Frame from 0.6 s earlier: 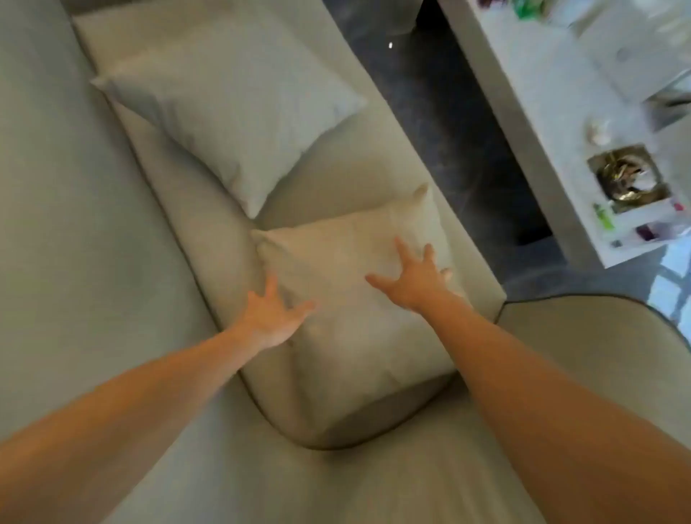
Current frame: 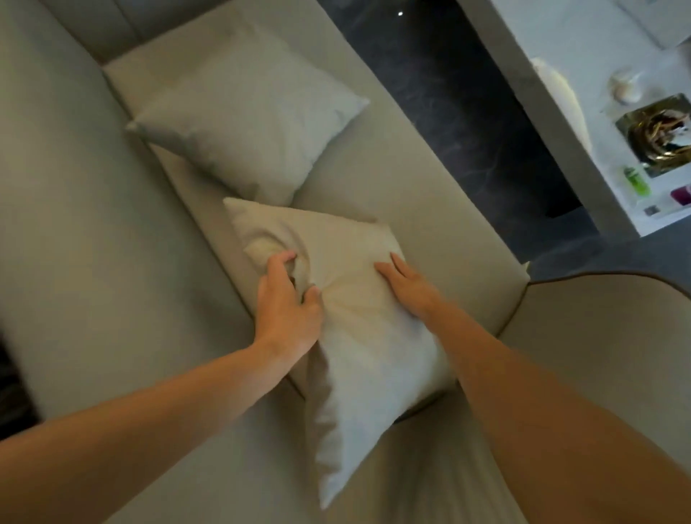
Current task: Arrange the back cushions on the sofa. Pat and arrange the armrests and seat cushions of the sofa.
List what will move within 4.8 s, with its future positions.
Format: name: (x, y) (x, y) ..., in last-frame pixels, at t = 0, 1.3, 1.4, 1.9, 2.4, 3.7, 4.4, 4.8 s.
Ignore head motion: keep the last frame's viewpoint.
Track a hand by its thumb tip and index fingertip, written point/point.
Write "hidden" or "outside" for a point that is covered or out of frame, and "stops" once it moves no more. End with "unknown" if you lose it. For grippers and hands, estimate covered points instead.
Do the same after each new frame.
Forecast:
light grey square cushion: (351, 330) (251, 258) stops
light grey square cushion: (250, 113) (247, 122) (249, 124) (117, 75) (120, 88) outside stops
cream curved sofa section: (399, 189) (399, 189) (399, 189) (399, 189) (399, 189) (383, 439) (378, 466) (326, 460)
left hand: (312, 282)/(294, 250) (238, 137)/(176, 135) (238, 140)/(180, 131) (100, 41)/(99, 20) (63, 120)/(49, 85) outside outside outside
right hand: (376, 263)/(390, 254) (265, 122)/(305, 111) (270, 128)/(309, 116) (160, 101)/(169, 129) (145, 153)/(159, 168) outside outside outside

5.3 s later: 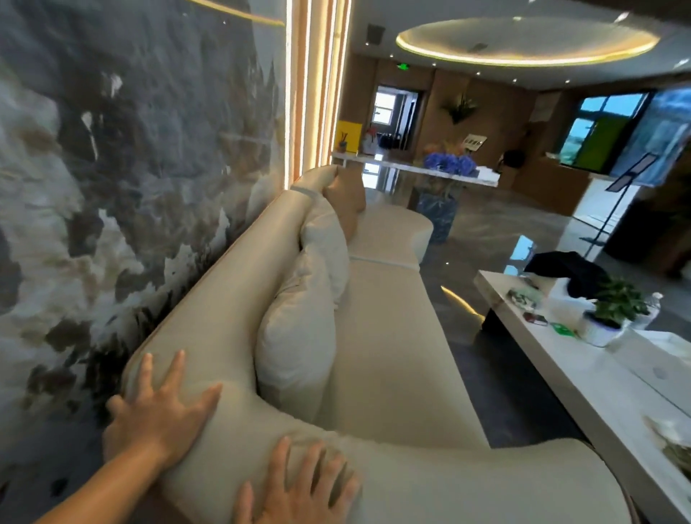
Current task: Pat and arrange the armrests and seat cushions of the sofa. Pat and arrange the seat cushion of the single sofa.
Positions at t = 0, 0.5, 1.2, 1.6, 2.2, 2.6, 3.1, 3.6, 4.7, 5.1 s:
cream curved sofa section: (362, 373) (356, 356) (362, 361) (361, 360) (358, 480) stops
left hand: (217, 379)/(177, 351) (309, 424)/(299, 386) (335, 438)/(321, 433) (321, 440)/(307, 404) unknown
right hand: (233, 504)/(278, 467) (309, 473)/(321, 423) (385, 434)/(397, 445) (404, 519)/(412, 466) unknown

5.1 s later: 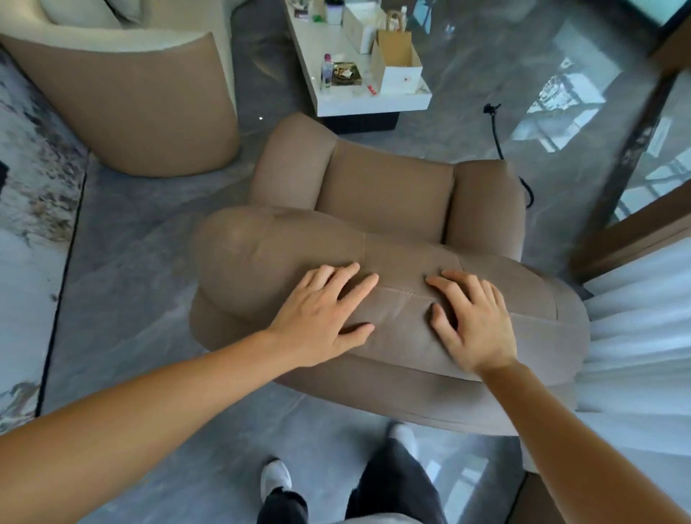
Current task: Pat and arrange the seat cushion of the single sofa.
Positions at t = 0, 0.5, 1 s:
brown leather armchair: (383, 270) (487, 270) (523, 289)
left hand: (367, 320)/(365, 275) (471, 341)/(461, 294) (522, 357)/(506, 310)
right hand: (434, 304)/(434, 282) (543, 308)/(528, 287) (577, 315)/(560, 301)

